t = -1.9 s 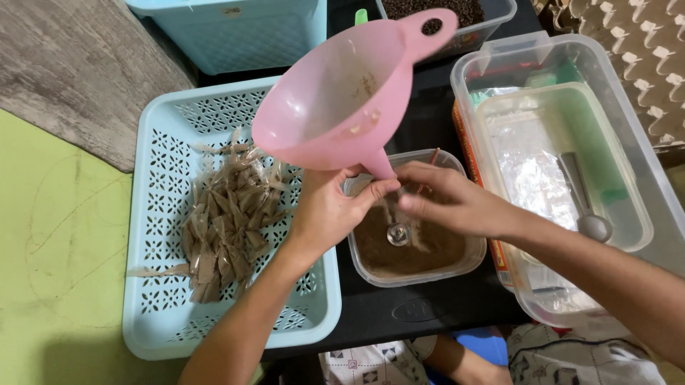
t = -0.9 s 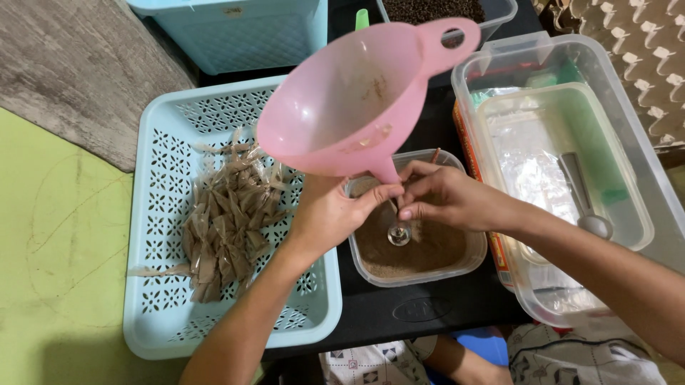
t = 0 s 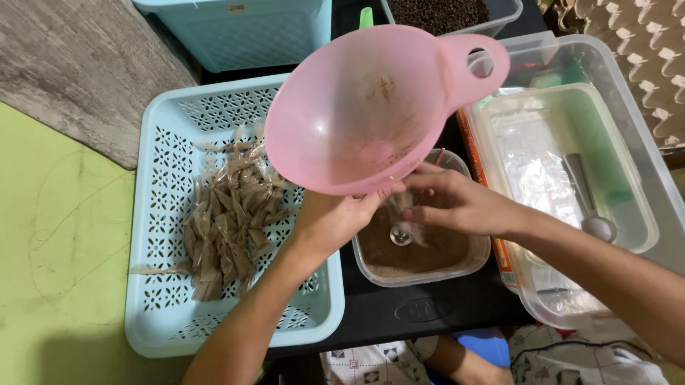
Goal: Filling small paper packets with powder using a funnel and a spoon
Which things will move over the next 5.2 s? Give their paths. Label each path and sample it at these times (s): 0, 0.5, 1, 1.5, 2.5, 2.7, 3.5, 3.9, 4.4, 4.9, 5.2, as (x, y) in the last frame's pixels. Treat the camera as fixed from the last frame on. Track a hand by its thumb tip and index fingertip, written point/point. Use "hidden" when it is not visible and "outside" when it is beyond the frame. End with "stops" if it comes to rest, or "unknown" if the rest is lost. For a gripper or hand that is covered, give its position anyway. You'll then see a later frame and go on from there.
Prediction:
pink plastic funnel: (362, 112) (341, 103) (353, 103) (351, 104) (431, 133) (441, 129) (423, 210) (427, 205) stops
small clear packet with brown powder: (402, 207) (398, 207) (401, 204) (405, 202) (393, 219) (392, 219) (409, 173) (419, 142) (428, 146) (426, 158) (425, 155)
left hand: (402, 179)/(395, 159) (407, 186)/(391, 156) (408, 184)/(392, 158) (406, 185)/(386, 147) (396, 211)/(409, 206) (406, 209)/(409, 205) (405, 174)/(397, 171) (405, 178)/(405, 164) (406, 196)/(401, 148) (415, 198)/(413, 189) (417, 199)/(412, 184)
right hand: (404, 217)/(376, 195) (400, 208)/(397, 219) (412, 165)/(386, 165) (418, 164)/(383, 172) (453, 167)/(468, 114) (461, 157)/(484, 132) (421, 249)/(391, 211) (458, 178)/(432, 125) (475, 172)/(451, 130) (468, 172)/(437, 144) (471, 166)/(442, 129)

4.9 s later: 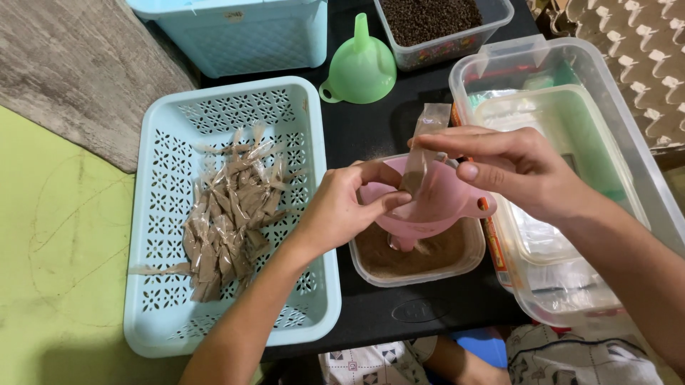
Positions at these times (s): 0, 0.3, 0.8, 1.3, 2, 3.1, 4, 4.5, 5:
small clear packet with brown powder: (420, 158) (419, 155) (408, 156) (416, 151) (382, 180) (392, 193) (409, 162) (402, 180) (416, 174)
left hand: (409, 198)/(408, 189) (412, 199)/(407, 185) (405, 193)/(410, 182) (411, 196)/(408, 152) (391, 169)/(385, 181) (400, 182)/(395, 198) (386, 193)/(403, 177) (410, 191)/(412, 179) (394, 180)/(409, 171)
right hand: (460, 172)/(430, 145) (463, 166)/(435, 130) (447, 179)/(416, 147) (448, 182)/(418, 153) (436, 174)/(411, 156) (428, 184)/(412, 181) (398, 212)/(381, 180) (429, 163)/(413, 157) (447, 146)/(440, 158)

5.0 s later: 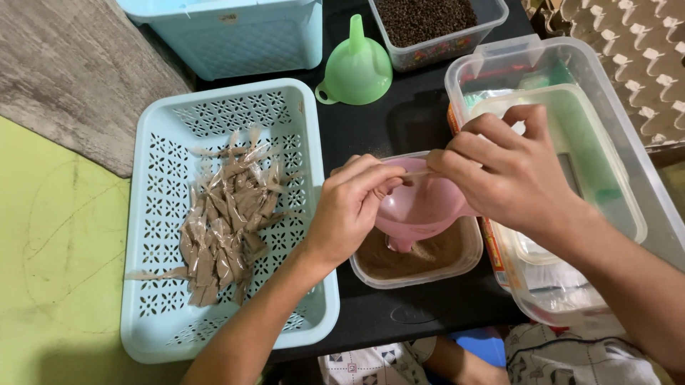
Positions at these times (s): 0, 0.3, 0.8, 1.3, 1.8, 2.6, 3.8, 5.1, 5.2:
small clear packet with brown powder: (412, 175) (416, 175) (410, 177) (405, 172) (394, 164) (411, 178) (416, 203) stops
left hand: (390, 181)/(405, 172) (392, 176)/(407, 179) (407, 194)/(409, 179) (383, 168)/(390, 154) (387, 168)/(390, 152) (405, 178)/(405, 171) (415, 200)/(412, 184) (412, 202)/(409, 189) (411, 202)/(406, 188)
right hand: (442, 147)/(436, 159) (445, 130)/(450, 149) (429, 146)/(436, 158) (406, 184)/(400, 172) (412, 176)/(402, 167) (415, 165)/(411, 183) (413, 194)/(407, 178) stops

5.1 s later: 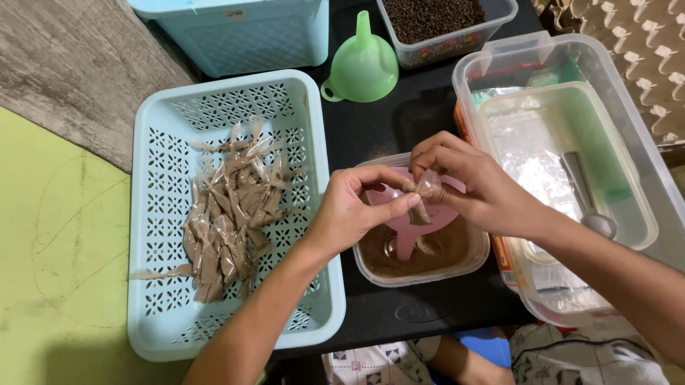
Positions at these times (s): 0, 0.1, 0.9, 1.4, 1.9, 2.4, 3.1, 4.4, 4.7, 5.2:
small clear packet with brown powder: (421, 199) (421, 198) (420, 200) (417, 197) (406, 198) (403, 195) (407, 203) (410, 208) (417, 200) (416, 203)
left hand: (420, 202)/(417, 187) (420, 201)/(414, 186) (420, 202)/(414, 189) (420, 196)/(416, 184) (410, 189)/(411, 178) (408, 182)/(407, 179) (412, 191)/(409, 186) (419, 198)/(421, 186) stops
right hand: (415, 190)/(411, 179) (416, 190)/(413, 180) (421, 188)/(418, 184) (420, 189)/(420, 183) (413, 198)/(416, 190) (419, 185)/(417, 174) (418, 189)/(415, 178) (422, 191)/(422, 193) (435, 170)/(431, 186) (428, 179)/(425, 174)

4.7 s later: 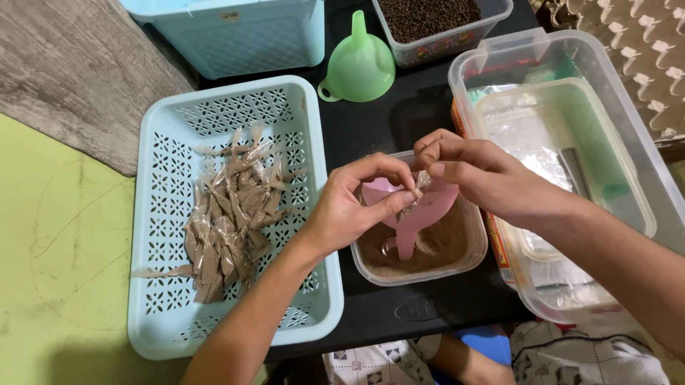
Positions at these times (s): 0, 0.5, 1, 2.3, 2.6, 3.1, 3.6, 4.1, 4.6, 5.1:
small clear packet with brown powder: (413, 195) (412, 197) (414, 186) (376, 139) hidden hidden hidden hidden hidden hidden
left hand: (417, 196)/(416, 181) (414, 195)/(415, 182) (422, 194)/(425, 191) (361, 171)/(373, 160) (247, 138)/(204, 129) (427, 232)/(430, 160) (411, 221)/(404, 148) (397, 193)/(379, 138) (404, 189)/(384, 135) (407, 193)/(385, 139)
right hand: (430, 165)/(427, 182) (423, 174)/(420, 169) (417, 175)/(415, 177) (465, 116)/(451, 128) (457, 115)/(443, 127) (464, 128)/(440, 136) (537, 144)/(528, 145) (523, 184)/(528, 177) (553, 136)/(543, 139) (533, 139)/(523, 141)

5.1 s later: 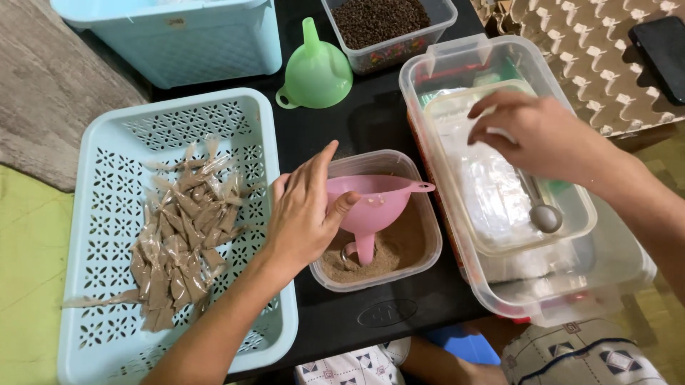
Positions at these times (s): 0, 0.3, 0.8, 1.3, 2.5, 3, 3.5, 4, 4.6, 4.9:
small empty clear packet: hidden (396, 138) (352, 159) (315, 142) (334, 178) (338, 177) (336, 179) (358, 163) (359, 163) (352, 171)
left hand: (354, 197)/(334, 145) (365, 202)/(348, 155) (344, 184)/(344, 183) (317, 171)/(328, 174) (320, 165)/(324, 163) (332, 177)/(330, 167) (342, 185)/(340, 176) (307, 169)/(334, 192) (330, 182)/(338, 180) (305, 179)/(326, 202)
right hand: (480, 141)/(472, 142) (392, 140)/(386, 129) (350, 167)/(353, 160) (357, 155)/(348, 146) (356, 186)/(359, 185) (353, 184)/(338, 159) (353, 178)/(336, 182) (389, 135)/(387, 116) (385, 141)/(385, 126) (389, 152)/(384, 137)

